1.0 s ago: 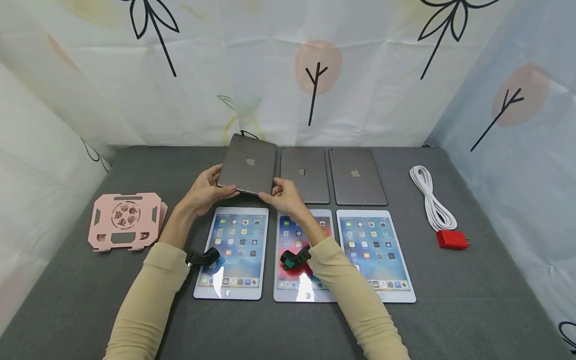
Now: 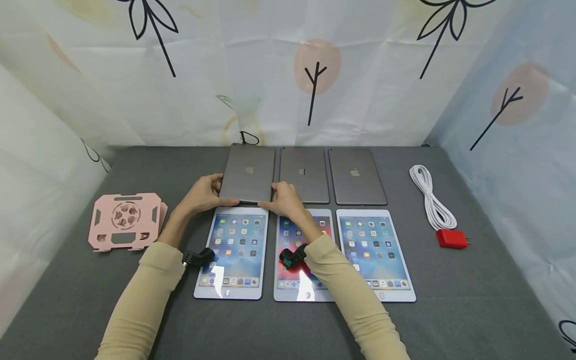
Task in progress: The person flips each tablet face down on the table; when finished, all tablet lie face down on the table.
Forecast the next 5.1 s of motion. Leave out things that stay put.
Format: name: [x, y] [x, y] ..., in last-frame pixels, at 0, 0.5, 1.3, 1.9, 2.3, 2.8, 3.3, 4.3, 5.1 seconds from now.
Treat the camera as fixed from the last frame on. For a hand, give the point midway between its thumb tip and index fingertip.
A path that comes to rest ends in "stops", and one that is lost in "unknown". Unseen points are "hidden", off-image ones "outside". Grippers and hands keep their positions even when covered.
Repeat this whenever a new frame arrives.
left hand: [228, 188] [228, 189] [228, 189] [234, 192] [264, 197] [306, 212] [337, 219] [341, 221] [344, 224]
right hand: [262, 196] [263, 195] [264, 192] [284, 204] [334, 207] [384, 215] [389, 224] [391, 223] [392, 203]

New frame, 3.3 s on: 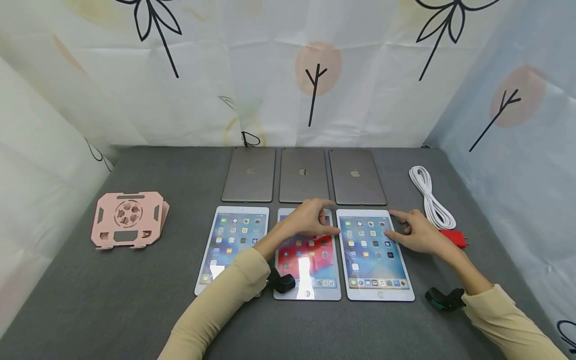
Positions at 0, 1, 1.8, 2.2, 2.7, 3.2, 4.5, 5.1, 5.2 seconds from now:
gold tablet with blue wallpaper: [374, 253] [374, 253] [381, 245] [379, 244] [384, 244] [384, 244] [358, 247] [372, 249] [375, 248]
left hand: [337, 219] [341, 221] [344, 224] [347, 224] [357, 223] [364, 223] [346, 206] [353, 215] [354, 216]
right hand: [389, 224] [390, 223] [392, 203] [386, 200] [390, 198] [385, 196] [358, 221] [382, 215] [385, 213]

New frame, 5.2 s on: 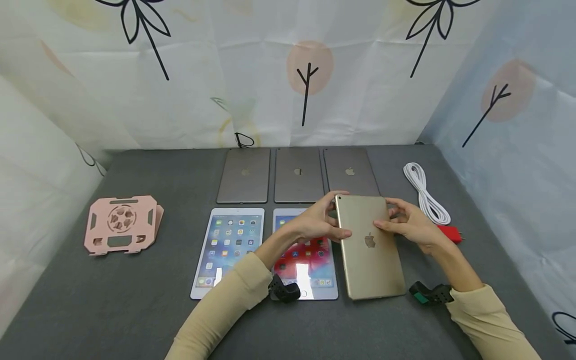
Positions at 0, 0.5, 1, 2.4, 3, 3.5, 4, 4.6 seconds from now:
left hand: [349, 215] [346, 217] [345, 221] [344, 223] [310, 222] [276, 221] stops
right hand: [380, 211] [381, 209] [381, 214] [365, 218] [332, 218] [323, 221] stops

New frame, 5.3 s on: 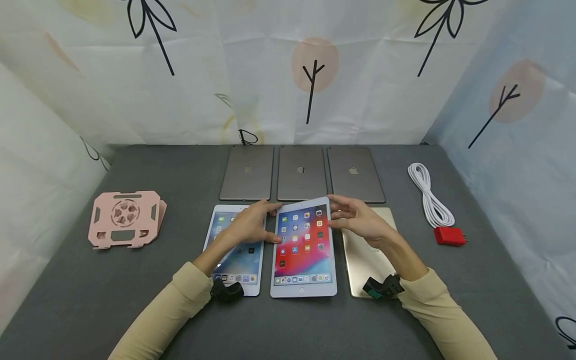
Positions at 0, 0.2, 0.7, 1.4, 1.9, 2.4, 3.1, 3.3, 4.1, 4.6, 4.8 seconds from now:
gold tablet with red wallpaper: [303, 246] [304, 246] [314, 245] [328, 242] [322, 240] [309, 244] [299, 250] [300, 250] [307, 249] stops
left hand: [282, 223] [283, 223] [296, 225] [318, 225] [317, 205] [303, 197] [284, 212] [283, 215] [284, 219] stops
right hand: [327, 210] [326, 209] [330, 203] [330, 194] [319, 195] [308, 211] [318, 218] stops

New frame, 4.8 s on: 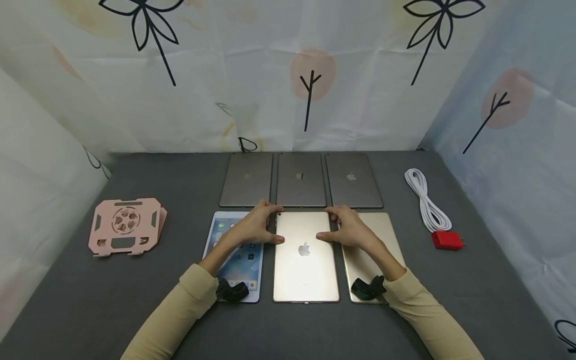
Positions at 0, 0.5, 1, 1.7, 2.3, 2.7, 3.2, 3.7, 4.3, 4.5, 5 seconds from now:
gold tablet with blue wallpaper: [231, 255] [231, 255] [231, 255] [231, 255] [231, 255] [231, 255] [230, 253] [245, 249] [259, 246] [260, 246] [250, 245]
left hand: [283, 225] [283, 226] [280, 228] [230, 218] [217, 226] [217, 225] [217, 225] [234, 225] [257, 226] [258, 223] [249, 194]
right hand: [320, 223] [318, 225] [305, 224] [268, 219] [261, 224] [262, 221] [260, 211] [265, 200] [261, 191] [261, 191] [253, 201]

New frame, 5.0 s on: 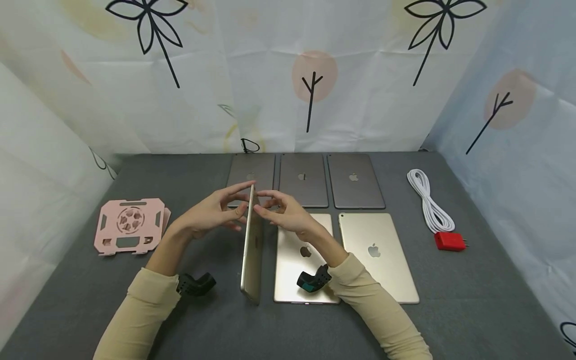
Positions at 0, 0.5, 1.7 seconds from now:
gold tablet with blue wallpaper: [252, 245] [238, 247] [239, 248]
left hand: [251, 194] [233, 201] [223, 217]
right hand: [255, 201] [251, 219] [261, 217]

